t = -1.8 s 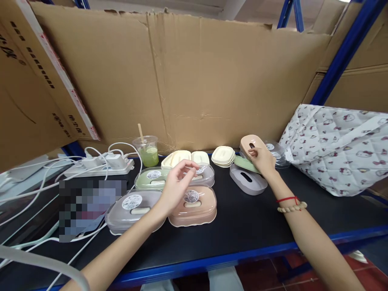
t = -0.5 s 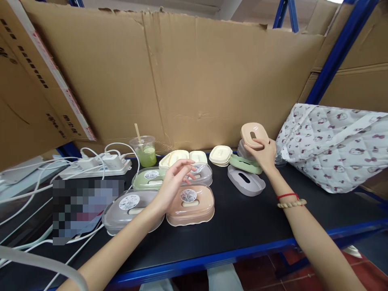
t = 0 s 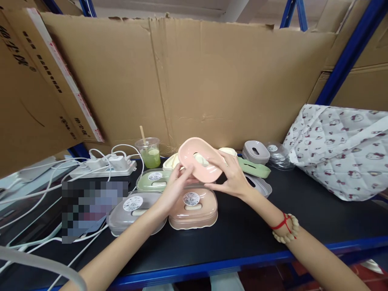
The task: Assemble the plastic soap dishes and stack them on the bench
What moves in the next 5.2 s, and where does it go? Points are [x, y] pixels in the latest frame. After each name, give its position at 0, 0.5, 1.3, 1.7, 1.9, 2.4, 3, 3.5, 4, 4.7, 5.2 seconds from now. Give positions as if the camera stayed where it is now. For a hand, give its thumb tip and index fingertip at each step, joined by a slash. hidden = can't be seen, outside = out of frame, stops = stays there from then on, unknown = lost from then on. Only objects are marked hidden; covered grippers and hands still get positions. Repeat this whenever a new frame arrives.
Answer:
pink soap dish tray: [201, 160] [193, 168] [187, 166] [186, 164] [181, 164] [196, 172] [202, 181] [204, 185] [197, 180] [195, 178] [202, 169]
cream soap dish base: [227, 152] [225, 156] [203, 147] [200, 155] [196, 156] [196, 170] [202, 183] [204, 184] [197, 178] [196, 175] [201, 167]
clear lid with sticker: [276, 151] [276, 151] [276, 151] [276, 151] [276, 151] [276, 151] [276, 151] [276, 151] [276, 151] [278, 153] [264, 136]
left hand: [198, 164]/[194, 161] [179, 155]/[189, 157] [177, 151]/[190, 156] [175, 151]/[183, 153] [173, 152]/[179, 154] [190, 160]/[189, 159] [202, 172]/[200, 168] [201, 172]/[200, 167] [193, 166]/[195, 167] [186, 163]/[196, 166] [189, 160]/[197, 156]
right hand: [205, 183]/[205, 160] [227, 169]/[219, 163] [221, 163]/[208, 166] [208, 180]/[202, 187] [206, 184]/[198, 173] [203, 176]/[204, 158] [211, 178]/[212, 153] [215, 171]/[212, 157] [245, 145]/[243, 139] [268, 157]/[270, 152] [270, 137]/[271, 135]

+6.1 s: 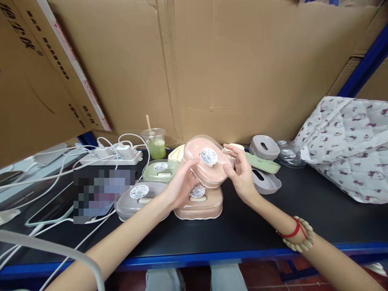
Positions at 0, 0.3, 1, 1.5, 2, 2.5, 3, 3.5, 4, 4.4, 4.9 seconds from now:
pink soap dish tray: [207, 162] [209, 165] [209, 159] [229, 149] [209, 161] [207, 161] [221, 162] [221, 162] [221, 162] [221, 162] hidden
clear lid with sticker: [207, 159] [209, 163] [210, 159] [229, 146] [210, 156] [207, 157] [208, 157] [208, 157] [208, 157] hidden hidden
green soap dish tray: [263, 164] [263, 164] [263, 164] [263, 164] [263, 164] [251, 156] [258, 146] [221, 172] [209, 156] [207, 162] [197, 150]
cream soap dish base: [235, 148] [235, 148] [235, 148] [235, 148] [235, 148] [235, 148] [235, 148] [234, 150] [233, 152] [234, 153] [214, 137]
left hand: [202, 158]/[206, 151] [205, 159]/[202, 148] [204, 155]/[201, 144] [200, 160]/[199, 148] [201, 168]/[206, 156] [199, 165]/[200, 158] [199, 160]/[200, 153] [210, 164]/[209, 164] [188, 143]/[194, 152] [191, 144]/[200, 153] [182, 139]/[192, 142]
right hand: [221, 164]/[220, 147] [215, 167]/[213, 147] [219, 168]/[216, 146] [238, 146]/[236, 148] [218, 164]/[217, 152] [237, 153]/[237, 146] [260, 137]/[255, 130] [238, 153]/[232, 149] [240, 163]/[234, 149] [238, 161]/[230, 161] [230, 160]/[220, 164]

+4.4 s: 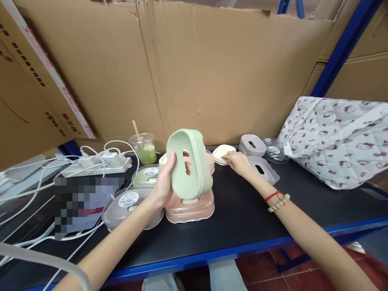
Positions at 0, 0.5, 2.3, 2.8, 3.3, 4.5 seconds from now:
green soap dish tray: [189, 164] [178, 153] [195, 166] [194, 166] [193, 165] [196, 158]
cream soap dish base: [224, 153] [201, 140] [192, 166] [192, 166] [192, 165] [195, 159]
clear lid with sticker: [273, 147] [273, 147] [274, 143] [275, 145] [278, 141] [197, 155]
left hand: [179, 147]/[189, 155] [170, 142]/[181, 145] [182, 154]/[182, 158] [181, 155]/[182, 159] [179, 149]/[184, 157] [196, 161]/[187, 145]
right hand: [228, 160]/[221, 161] [218, 160]/[209, 164] [269, 145]/[262, 136] [263, 152]/[267, 147] [266, 146]/[272, 137] [206, 176]/[210, 147]

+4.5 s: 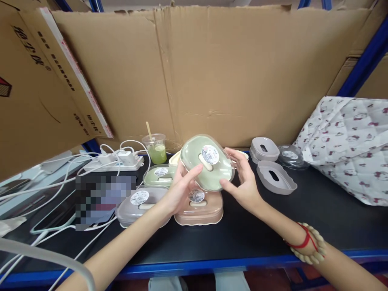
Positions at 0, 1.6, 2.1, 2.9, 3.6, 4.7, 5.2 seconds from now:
green soap dish tray: [207, 162] [243, 191] stops
cream soap dish base: [206, 162] [242, 189] stops
clear lid with sticker: [208, 158] [243, 185] stops
gray soap dish tray: [265, 148] [265, 148] [265, 148] [264, 128] [189, 167] [190, 165] [199, 158]
cream soap dish base: [241, 155] [241, 155] [241, 155] [241, 155] [235, 159] [209, 155] [199, 156]
left hand: [206, 164]/[198, 147] [198, 166]/[204, 162] [201, 168]/[207, 169] [197, 159]/[197, 152] [183, 156]/[187, 170] [176, 145]/[188, 149] [194, 152]/[197, 155]
right hand: [216, 180]/[221, 150] [239, 171]/[235, 165] [256, 158]/[256, 152] [251, 147]/[256, 136] [238, 158]/[242, 153] [215, 150]/[203, 147] [209, 161]/[211, 141]

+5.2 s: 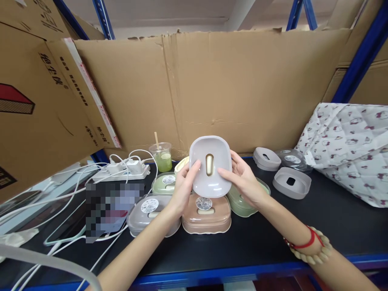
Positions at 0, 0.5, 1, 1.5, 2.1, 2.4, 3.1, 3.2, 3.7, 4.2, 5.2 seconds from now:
gray soap dish tray: [210, 166] [215, 171] [210, 174] [207, 177] [216, 168] [215, 170] [211, 167] [211, 168] [211, 171] [215, 170] [235, 164]
cream soap dish base: [209, 164] [215, 170] [210, 172] [208, 174] [216, 167] [214, 168] [210, 165] [210, 167] [210, 170] [210, 166] hidden
clear lid with sticker: [293, 159] [293, 159] [292, 158] [292, 158] [295, 144] [237, 143] [215, 161] [215, 162] [214, 165] [218, 169] [239, 162]
left hand: [203, 160]/[205, 163] [209, 166]/[209, 169] [203, 166]/[199, 171] [197, 165]/[197, 169] [211, 169]/[215, 165] [216, 169]/[221, 160] [212, 168]/[213, 158] [211, 167]/[213, 159] [200, 159]/[212, 160] [212, 172]/[213, 158] [208, 183]/[208, 168]
right hand: [217, 168]/[217, 149] [222, 163]/[220, 151] [269, 145]/[266, 139] [279, 160]/[282, 156] [280, 144]/[285, 140] [242, 154]/[244, 143] [215, 189]/[220, 170] [216, 188]/[221, 169] [218, 186]/[219, 169] [229, 169]/[221, 151] [239, 171]/[240, 157]

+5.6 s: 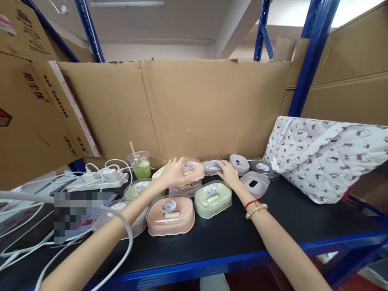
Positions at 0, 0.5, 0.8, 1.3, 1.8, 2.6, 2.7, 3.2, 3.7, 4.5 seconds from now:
pink soap dish tray: [189, 171] [214, 159] [215, 158] [211, 160] [211, 160] [211, 160] [211, 160] [211, 160] [211, 160] hidden
clear lid with sticker: [190, 167] [214, 156] [216, 155] [212, 155] [212, 155] [212, 155] [212, 155] [212, 155] [212, 155] hidden
gray soap dish tray: [239, 163] [239, 163] [239, 161] [238, 162] [237, 163] [217, 141] [208, 145] [197, 161] [199, 177] [196, 173]
cream soap dish base: [161, 172] [161, 172] [161, 172] [166, 171] [172, 161] [181, 139] [185, 140] [185, 158] [185, 164] [181, 163]
left hand: [193, 178]/[189, 163] [214, 165]/[215, 152] [216, 165]/[216, 151] [186, 165]/[181, 160] [181, 155]/[171, 153] [172, 133]/[178, 132] [172, 135]/[181, 134] [169, 151]/[182, 152] [168, 155]/[178, 156] [179, 165]/[185, 163]
right hand: [218, 173]/[213, 163] [240, 157]/[232, 150] [235, 169]/[232, 163] [234, 166]/[234, 162] [229, 170]/[234, 165] [212, 155]/[215, 151] [202, 161]/[207, 157] [189, 177]/[195, 173] [196, 163]/[200, 153] [200, 158]/[199, 151]

